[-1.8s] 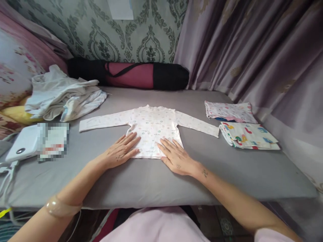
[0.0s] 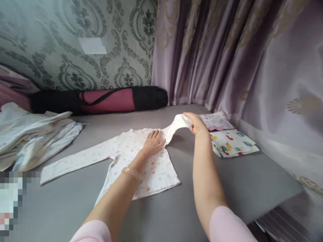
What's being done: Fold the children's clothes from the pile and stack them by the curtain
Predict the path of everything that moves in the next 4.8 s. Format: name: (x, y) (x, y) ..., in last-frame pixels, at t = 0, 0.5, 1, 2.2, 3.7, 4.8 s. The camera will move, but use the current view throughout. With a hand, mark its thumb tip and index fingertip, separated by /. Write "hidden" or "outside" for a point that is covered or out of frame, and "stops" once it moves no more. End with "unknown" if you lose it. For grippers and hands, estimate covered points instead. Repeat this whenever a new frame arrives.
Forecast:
white patterned long-sleeve baby shirt: (139, 159) (145, 161) hidden (144, 159) stops
right hand: (183, 114)/(185, 115) (156, 116)/(157, 118) unknown

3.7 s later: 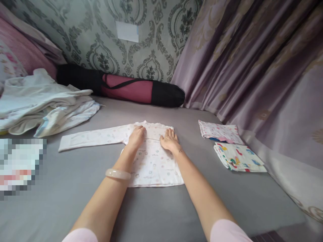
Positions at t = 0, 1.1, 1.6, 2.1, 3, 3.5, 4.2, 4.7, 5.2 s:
white patterned long-sleeve baby shirt: (153, 152) (153, 152) (150, 152) (147, 154) (147, 152) (146, 152) (149, 154) (152, 154) (149, 154)
left hand: (141, 135)/(146, 133) (136, 129)/(133, 128) (134, 127)/(132, 127) (90, 129)/(84, 130) (82, 134)/(79, 134) (90, 111)/(86, 112) (139, 114)/(135, 117) (145, 114)/(150, 122) (125, 126)/(126, 122)
right hand: (161, 136)/(168, 130) (165, 128)/(168, 124) (161, 130)/(168, 126) (131, 133)/(135, 126) (128, 135)/(133, 127) (124, 135)/(129, 126) (156, 123)/(148, 126) (158, 121)/(150, 125) unknown

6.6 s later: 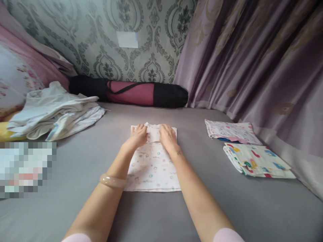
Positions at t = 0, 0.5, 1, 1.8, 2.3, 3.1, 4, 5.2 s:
white patterned long-sleeve baby shirt: (153, 154) (152, 154) (152, 154) (152, 154) (152, 154) (152, 155) (154, 145) (155, 135)
left hand: (145, 135)/(147, 129) (148, 135)/(140, 129) (146, 135)/(137, 128) (138, 159)/(140, 148) (121, 186)/(130, 172) (103, 195)/(120, 187) (125, 142)/(126, 143) (133, 126)/(133, 126)
right hand: (163, 133)/(160, 128) (153, 136)/(157, 130) (158, 134)/(169, 130) (166, 164)/(165, 150) (175, 192)/(168, 173) (193, 192)/(181, 189) (186, 148)/(181, 142) (178, 130)/(176, 127)

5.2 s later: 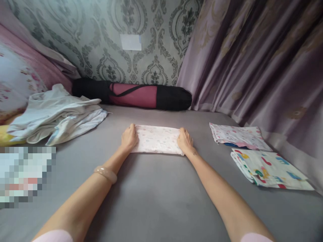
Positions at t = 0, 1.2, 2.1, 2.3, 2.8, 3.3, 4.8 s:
left hand: (135, 130)/(135, 130) (130, 151)/(128, 155) (154, 136)/(157, 133) (154, 136)/(155, 132) (155, 136)/(148, 129) (149, 135)/(141, 129) (156, 137)/(153, 130)
right hand: (182, 135)/(179, 131) (183, 154)/(185, 156) (159, 139)/(157, 132) (157, 139)/(155, 132) (160, 138)/(162, 130) (168, 136)/(170, 130) (159, 139)/(159, 131)

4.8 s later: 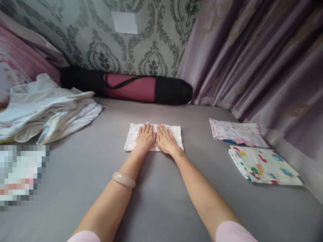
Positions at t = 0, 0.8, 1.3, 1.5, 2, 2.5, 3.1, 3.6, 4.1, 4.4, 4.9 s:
white patterned long-sleeve baby shirt: (154, 138) (154, 138) (154, 138) (154, 138) (154, 138) (154, 138) (156, 138) (155, 136) (160, 124) (160, 130) (158, 140)
left hand: (155, 133)/(151, 126) (149, 130)/(143, 123) (146, 130)/(138, 124) (145, 132)/(137, 126) (139, 130)/(131, 125) (139, 128)/(138, 123) (139, 129)/(139, 126) (137, 126)/(139, 123) (135, 115)/(137, 112) (138, 126)/(141, 124) (135, 139)/(141, 137)
right hand: (157, 136)/(158, 128) (156, 134)/(158, 125) (165, 132)/(168, 123) (167, 133)/(171, 126) (173, 131)/(178, 126) (174, 130)/(176, 126) (174, 129)/(172, 125) (177, 130)/(173, 127) (187, 119)/(183, 115) (184, 131)/(180, 129) (184, 147)/(179, 147)

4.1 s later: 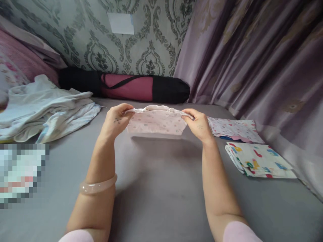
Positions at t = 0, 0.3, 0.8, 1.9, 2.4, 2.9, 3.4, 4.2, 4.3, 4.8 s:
white patterned long-sleeve baby shirt: (157, 121) (157, 127) (156, 137) (154, 141) stops
left hand: (132, 113)/(135, 111) (136, 124)/(139, 122) (133, 136)/(139, 135) (152, 135)/(150, 128) (150, 134)/(143, 127) (142, 131)/(135, 126) (153, 133)/(150, 125) (145, 133)/(139, 127) (148, 132)/(144, 125) (148, 134)/(142, 127)
right hand: (183, 116)/(180, 113) (181, 128)/(177, 127) (181, 144)/(176, 144) (154, 140)/(153, 130) (158, 136)/(160, 128) (172, 131)/(176, 126) (159, 134)/(161, 125) (149, 143)/(150, 132) (153, 139)/(153, 128) (161, 136)/(162, 127)

